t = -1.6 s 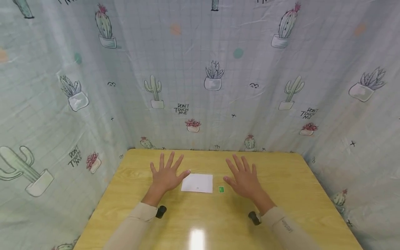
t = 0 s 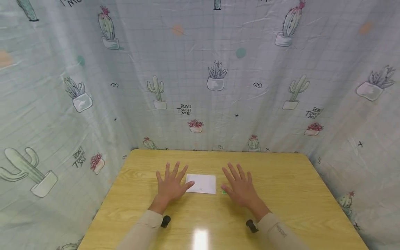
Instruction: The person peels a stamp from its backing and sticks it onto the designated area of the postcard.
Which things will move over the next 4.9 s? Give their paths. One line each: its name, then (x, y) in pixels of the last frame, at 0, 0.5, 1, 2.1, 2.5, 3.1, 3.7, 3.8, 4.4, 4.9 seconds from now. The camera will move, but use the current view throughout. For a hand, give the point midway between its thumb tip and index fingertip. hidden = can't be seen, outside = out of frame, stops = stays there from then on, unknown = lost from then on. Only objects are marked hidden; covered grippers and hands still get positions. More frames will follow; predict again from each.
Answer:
right hand: (221, 178) (222, 180) (223, 184) (222, 190) (221, 191) (221, 191) (223, 191) (223, 190) (223, 186) (223, 182)

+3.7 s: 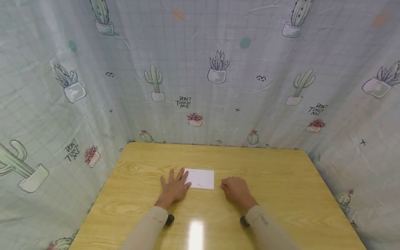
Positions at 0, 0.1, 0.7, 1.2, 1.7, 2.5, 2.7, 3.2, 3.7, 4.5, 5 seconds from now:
green postage stamp: hidden hidden hidden (225, 182) (227, 179) (227, 175) (226, 174) (224, 174) (224, 174) stops
right hand: (221, 188) (221, 187) (221, 183) (223, 179) (224, 176) (223, 171) (223, 170) (220, 171) stops

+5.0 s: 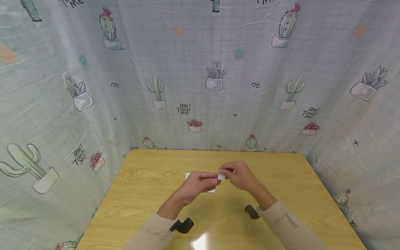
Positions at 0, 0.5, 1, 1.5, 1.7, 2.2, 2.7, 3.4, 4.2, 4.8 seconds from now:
small translucent stamp backing: hidden hidden hidden hidden hidden hidden hidden hidden (226, 174) (244, 169)
right hand: (218, 173) (220, 174) (219, 172) (219, 178) (220, 178) (221, 178) (221, 177) (222, 175) (226, 174) (245, 172)

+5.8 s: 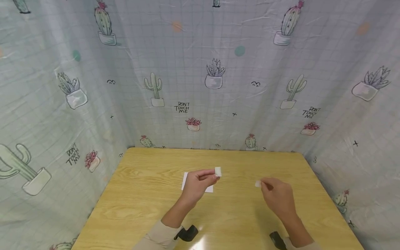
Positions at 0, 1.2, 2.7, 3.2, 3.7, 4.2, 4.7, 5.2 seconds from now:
green postage stamp: (218, 172) (225, 175) (222, 183) (224, 180) (231, 181) (230, 183) (229, 185) (227, 186)
small translucent stamp backing: (258, 184) (243, 214) stops
left hand: (215, 175) (222, 174) (220, 180) (212, 173) (199, 172) (192, 178) (190, 180) (188, 181)
right hand: (260, 183) (226, 179) (223, 179) (225, 178) (232, 181) (231, 182) (230, 184) (228, 184)

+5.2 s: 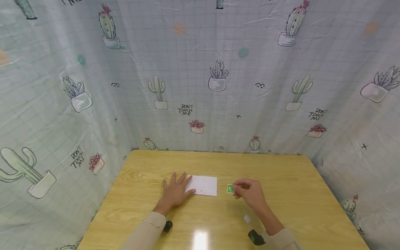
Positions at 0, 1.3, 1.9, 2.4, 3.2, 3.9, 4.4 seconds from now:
green postage stamp: (231, 189) (222, 186) (218, 183) (216, 181) (214, 178) stops
right hand: (232, 188) (222, 184) (219, 182) (217, 179) (214, 177) stops

